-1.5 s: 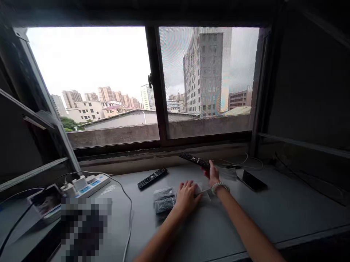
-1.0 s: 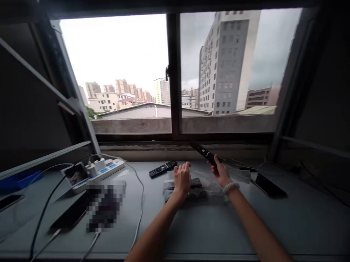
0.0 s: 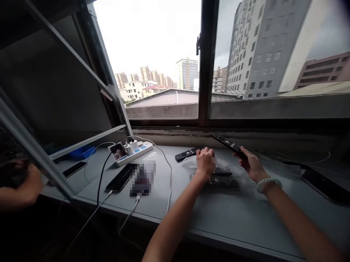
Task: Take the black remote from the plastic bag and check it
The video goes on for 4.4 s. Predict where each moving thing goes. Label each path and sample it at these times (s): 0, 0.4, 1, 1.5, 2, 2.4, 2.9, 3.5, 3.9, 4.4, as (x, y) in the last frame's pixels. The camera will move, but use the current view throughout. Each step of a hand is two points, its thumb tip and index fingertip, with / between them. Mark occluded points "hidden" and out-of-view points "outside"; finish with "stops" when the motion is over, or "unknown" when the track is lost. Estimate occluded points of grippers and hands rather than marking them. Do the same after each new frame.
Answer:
black remote control: (230, 146) (230, 142) (224, 147) (236, 140) (240, 148) (243, 150) (240, 156) (241, 160) (239, 157) (236, 153)
clear plastic bag: (210, 169) (210, 163) (196, 163) (195, 163) (194, 162) (196, 161) (195, 164) (195, 168) (195, 165) (196, 161)
left hand: (210, 159)/(215, 158) (215, 157)/(223, 156) (215, 157)/(218, 158) (207, 153)/(212, 154) (212, 153)/(212, 156) (212, 152)/(216, 154) (221, 162)/(219, 159) (221, 169)/(221, 161) (220, 165)/(223, 157) (215, 157)/(219, 143)
right hand: (240, 149)/(237, 148) (234, 146)/(236, 140) (237, 155)/(226, 151) (247, 143)/(248, 140) (263, 148)/(258, 147) (266, 150)/(260, 149) (262, 150)/(256, 149) (258, 153)/(253, 152) (258, 148)/(252, 148) (260, 147)/(253, 147)

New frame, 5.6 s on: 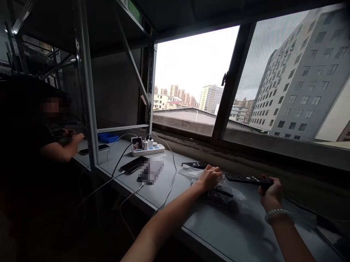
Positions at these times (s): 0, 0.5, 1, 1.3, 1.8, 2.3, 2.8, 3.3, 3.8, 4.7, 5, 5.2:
black remote control: (248, 180) (247, 179) (241, 178) (241, 175) (237, 174) (236, 173) (240, 172) (238, 172) (235, 170) stops
left hand: (219, 179)/(222, 179) (223, 178)/(223, 174) (227, 187)/(221, 180) (226, 185)/(220, 179) (224, 183)/(219, 177) (222, 180)/(219, 174) (218, 177)/(222, 169) (219, 180)/(222, 172) (216, 172)/(219, 167) (225, 182)/(221, 167) (222, 179)/(218, 170) (218, 175)/(216, 169)
right hand: (269, 179)/(264, 177) (269, 178)/(262, 175) (267, 169)/(257, 168) (262, 167)/(254, 166) (254, 166)/(247, 166) (245, 166)/(241, 170) (245, 165)/(243, 173) (240, 165)/(239, 175) (236, 164)/(234, 174) (236, 166)/(228, 166) (244, 166)/(239, 166) (258, 167)/(248, 166)

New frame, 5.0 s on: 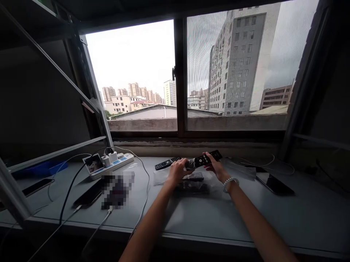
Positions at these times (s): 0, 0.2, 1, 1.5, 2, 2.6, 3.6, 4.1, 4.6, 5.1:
black remote control: (202, 160) (201, 160) (199, 163) (195, 165) (194, 167) (199, 163) (189, 166) (187, 165) (184, 172) (182, 170)
clear plastic bag: (171, 174) (170, 174) (173, 176) (172, 177) (174, 177) (178, 175) (181, 171) (178, 171) stops
left hand: (193, 170)/(188, 164) (189, 168)/(187, 163) (193, 173)/(194, 166) (193, 172)/(194, 162) (194, 174)/(194, 163) (197, 172)/(192, 161) (197, 169)/(195, 158) (194, 167)/(191, 155) (195, 172)/(194, 162) (192, 169)/(192, 159)
right hand: (206, 153)/(203, 154) (215, 150)/(210, 152) (205, 153)/(205, 157) (198, 156)/(198, 159) (193, 165)/(196, 162) (211, 152)/(197, 157) (201, 157)/(199, 153) (196, 156)/(196, 156) (192, 164)/(194, 161) (191, 165)/(195, 165)

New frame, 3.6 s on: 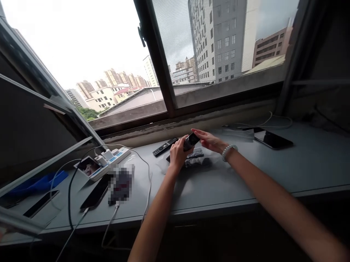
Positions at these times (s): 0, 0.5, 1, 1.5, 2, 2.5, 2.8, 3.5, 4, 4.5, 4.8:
black remote control: (184, 146) (183, 145) (181, 153) (179, 152) (176, 155) (176, 156) (177, 155) (179, 154) (179, 153) (182, 151) (188, 148)
clear plastic bag: (177, 153) (175, 153) (176, 156) (174, 156) (173, 158) (173, 158) (174, 157) (176, 157) (176, 156) (178, 153) (186, 149)
left hand: (193, 147)/(188, 137) (189, 146)/(184, 134) (192, 150)/(189, 140) (188, 148)/(186, 139) (189, 150)/(186, 141) (190, 150)/(187, 141) (191, 150)/(187, 141) (193, 150)/(187, 145) (192, 150)/(186, 144) (197, 150)/(181, 142) (204, 153)/(192, 141)
right hand: (194, 134)/(191, 130) (189, 134)/(189, 134) (187, 143)/(189, 139) (186, 144)/(190, 144) (187, 146)/(187, 147) (188, 147)/(189, 145) unknown

